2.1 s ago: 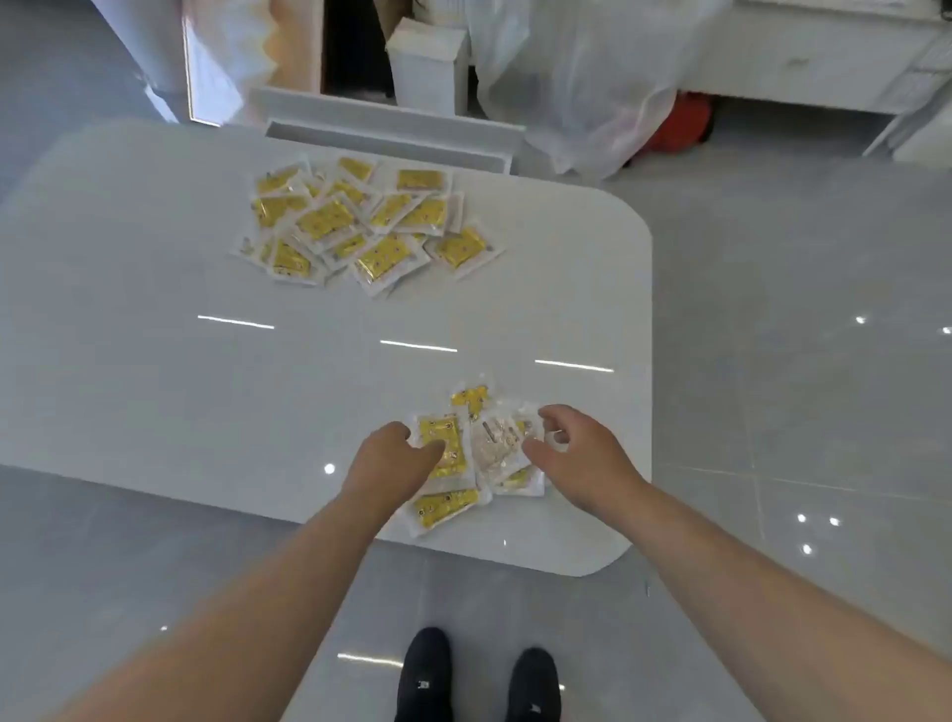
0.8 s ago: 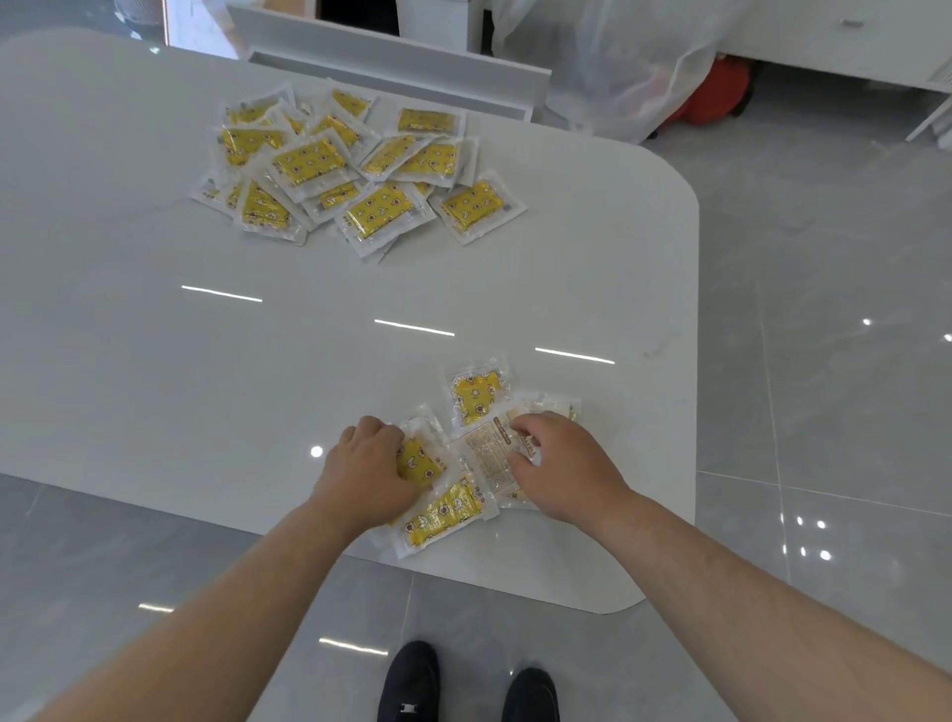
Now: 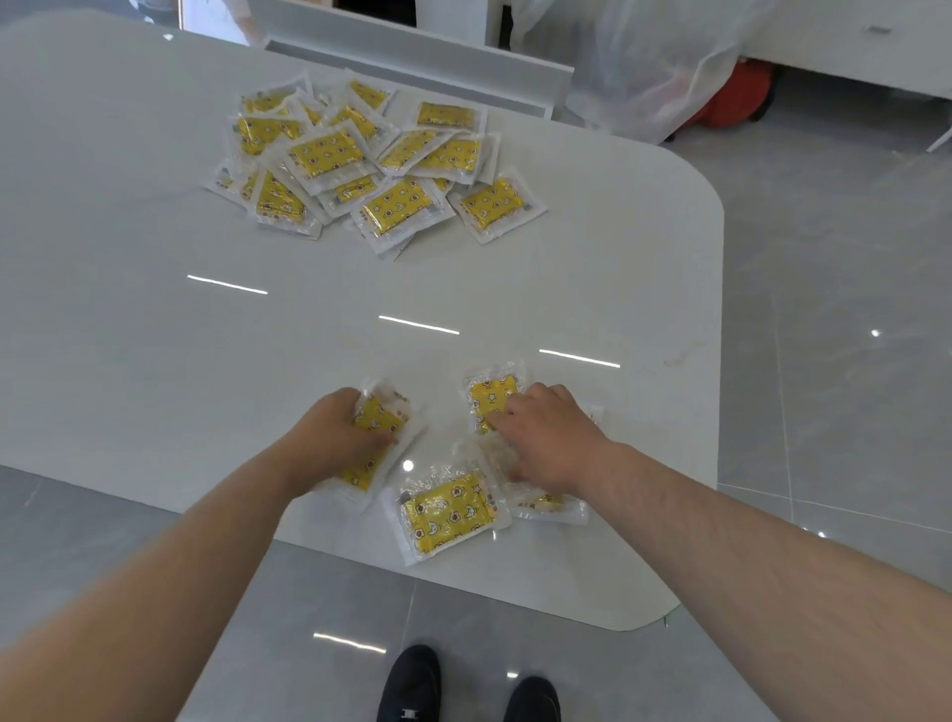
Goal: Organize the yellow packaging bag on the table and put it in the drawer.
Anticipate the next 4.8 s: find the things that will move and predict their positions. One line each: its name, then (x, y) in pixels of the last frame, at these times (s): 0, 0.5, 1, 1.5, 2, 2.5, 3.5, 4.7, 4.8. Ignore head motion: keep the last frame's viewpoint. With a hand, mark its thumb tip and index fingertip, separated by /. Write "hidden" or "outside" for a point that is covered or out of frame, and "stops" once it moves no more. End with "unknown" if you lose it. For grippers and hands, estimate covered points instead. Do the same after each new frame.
bunch of yellow packaging bags: (372, 441) (334, 443) (329, 464) (350, 470) (399, 301) hidden hidden outside outside
bunch of packaging bags with white printed back: (506, 459) (452, 497) (440, 519) (461, 474) (633, 300) hidden hidden outside outside
left hand: (389, 434)/(375, 427) (338, 433)/(346, 422) (339, 459)/(334, 445) (364, 469)/(349, 446) (426, 308)/(387, 259) unknown
right hand: (509, 460)/(492, 420) (463, 489)/(452, 469) (457, 506)/(435, 464) (475, 492)/(482, 483) (623, 328)/(651, 318) unknown

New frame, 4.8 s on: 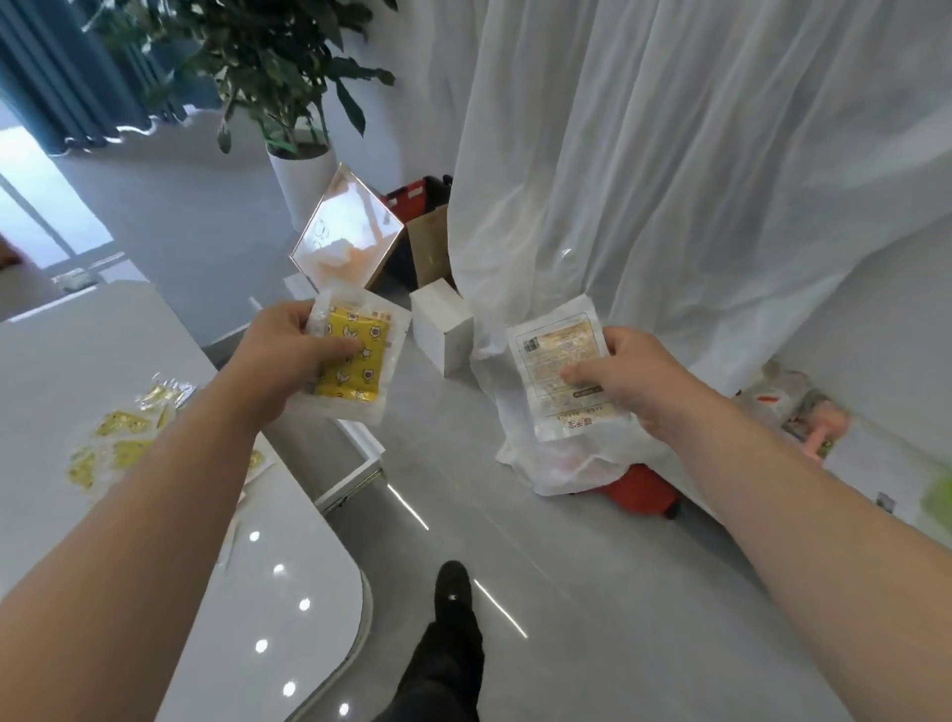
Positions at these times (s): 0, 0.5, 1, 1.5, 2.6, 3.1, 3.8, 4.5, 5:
bunch of yellow packaging bags: (354, 354) (350, 241) (346, 218) (270, 225) (239, 376) (314, 427) (320, 492) stops
bunch of packaging bags with white printed back: (567, 368) (512, 179) (477, 121) (376, 114) (207, 228) (262, 310) (277, 390) (285, 421) (288, 423)
left hand: (368, 339)/(353, 320) (367, 207)/(349, 201) (364, 178)/(350, 175) (282, 182)/(266, 186) (223, 341)/(209, 342) (300, 402)/(293, 407) (307, 472)/(306, 478) (322, 463)/(311, 478) (332, 470)/(306, 491)
right hand: (561, 376)/(562, 349) (508, 217)/(505, 199) (465, 165)/(457, 155) (375, 160)/(365, 154) (231, 278)/(220, 283) (276, 347)/(267, 354) (287, 423)/(282, 428) (288, 453)/(277, 454) (318, 441)/(287, 463)

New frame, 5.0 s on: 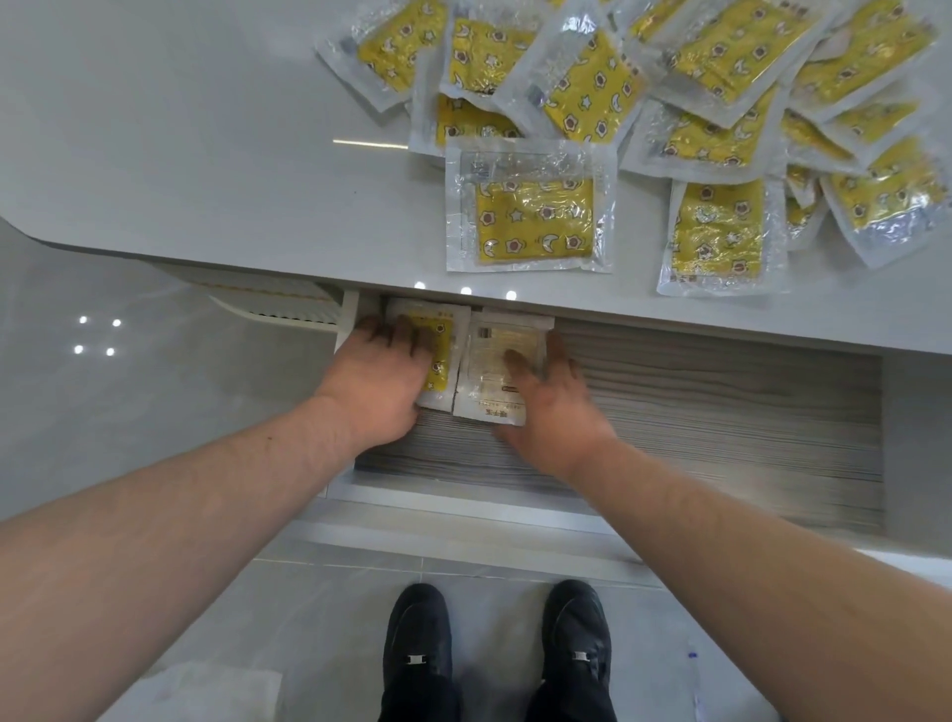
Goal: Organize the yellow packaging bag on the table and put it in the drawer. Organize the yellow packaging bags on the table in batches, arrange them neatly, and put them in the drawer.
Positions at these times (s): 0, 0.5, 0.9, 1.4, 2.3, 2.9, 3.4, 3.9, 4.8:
bunch of packaging bags with white printed back: (498, 368) (486, 353) (483, 359) stops
left hand: (410, 400)/(420, 331) (398, 387)/(413, 318) (409, 396)/(424, 323) (413, 400)/(419, 329) (421, 371)/(413, 320) (267, 273)/(292, 258) unknown
right hand: (495, 427)/(505, 343) (484, 409)/(496, 327) (483, 404)/(479, 332) (475, 405)/(481, 331) (479, 375)/(494, 315) (496, 305)/(485, 282) unknown

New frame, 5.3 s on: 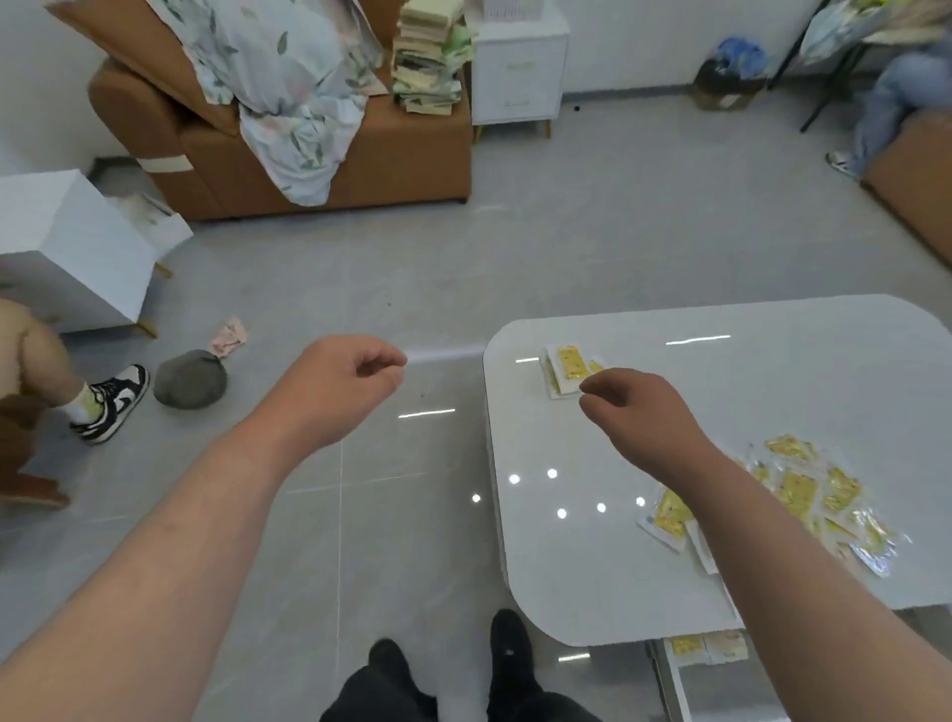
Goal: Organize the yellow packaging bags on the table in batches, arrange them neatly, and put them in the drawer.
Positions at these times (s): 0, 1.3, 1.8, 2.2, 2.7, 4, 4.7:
stack of yellow packaging bags: (570, 366) (570, 366) (570, 366) (573, 375) (571, 373) (569, 321) (570, 324)
small bunch of yellow packaging bags: (597, 368) (597, 368) (597, 368) (604, 379) (596, 384) (549, 368) (560, 373)
left hand: (398, 367)/(409, 363) (577, 183)/(582, 187) (596, 316)/(604, 321) (551, 371)/(577, 360) (563, 368)/(584, 361) (566, 321)/(574, 318) (570, 318)/(575, 320)
right hand: (588, 397)/(578, 387) (652, 284)/(654, 284) (625, 351)/(628, 352) (618, 374)/(626, 375) (598, 376)/(616, 369) (551, 356)/(574, 371) (564, 362)/(565, 363)

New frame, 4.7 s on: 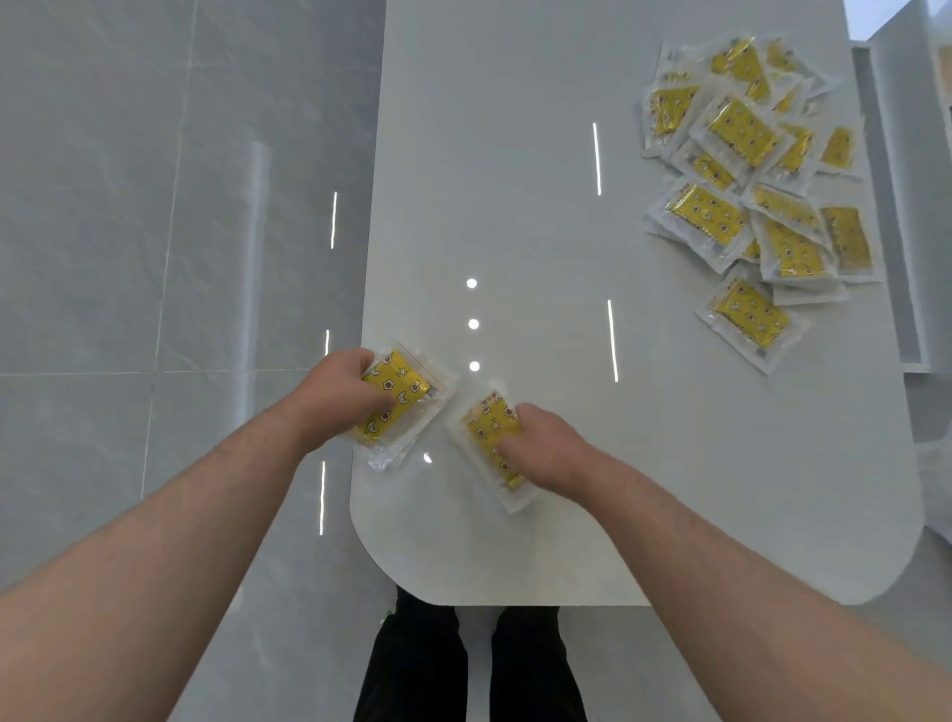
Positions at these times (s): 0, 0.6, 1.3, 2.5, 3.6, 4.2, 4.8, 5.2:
stack of yellow packaging bags: (396, 400) (594, 272) hidden hidden outside outside outside outside
small bunch of yellow packaging bags: (498, 441) outside hidden hidden hidden hidden outside outside
left hand: (390, 403)/(393, 388) (612, 283)/(592, 247) unknown
right hand: (504, 442)/(508, 443) outside unknown

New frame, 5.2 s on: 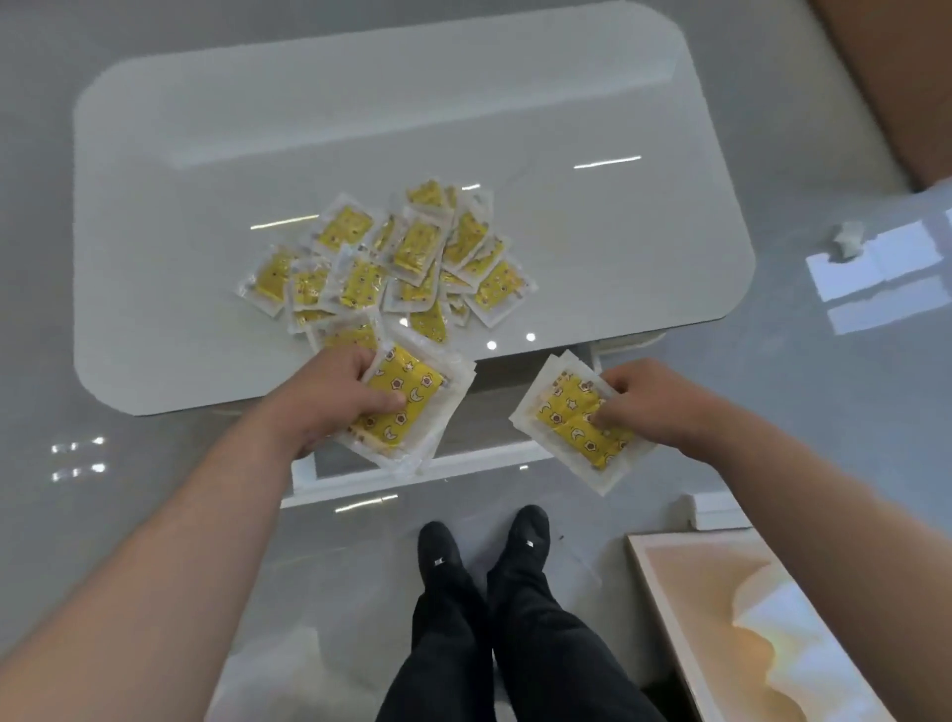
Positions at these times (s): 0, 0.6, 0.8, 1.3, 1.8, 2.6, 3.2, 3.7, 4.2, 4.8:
stack of yellow packaging bags: (402, 400) (406, 428) (411, 424) (417, 396) stops
small bunch of yellow packaging bags: (582, 420) (479, 408) (472, 408) (462, 389) (452, 387) (443, 387) stops
left hand: (405, 402)/(407, 387) (411, 430)/(409, 420) (419, 425)/(414, 417) (419, 390)/(396, 389) (414, 394)/(391, 378) (429, 412)/(405, 373) (390, 406)/(369, 374) (385, 414)/(363, 373) (386, 413)/(376, 383) (392, 409)/(391, 402)
right hand: (594, 418)/(588, 417) (498, 413)/(492, 409) (488, 412)/(486, 408) (474, 389)/(477, 384) (474, 388)/(480, 378) (449, 406)/(447, 365) (450, 401)/(447, 367) (418, 410)/(405, 379) (447, 401)/(442, 375) (439, 407)/(438, 409)

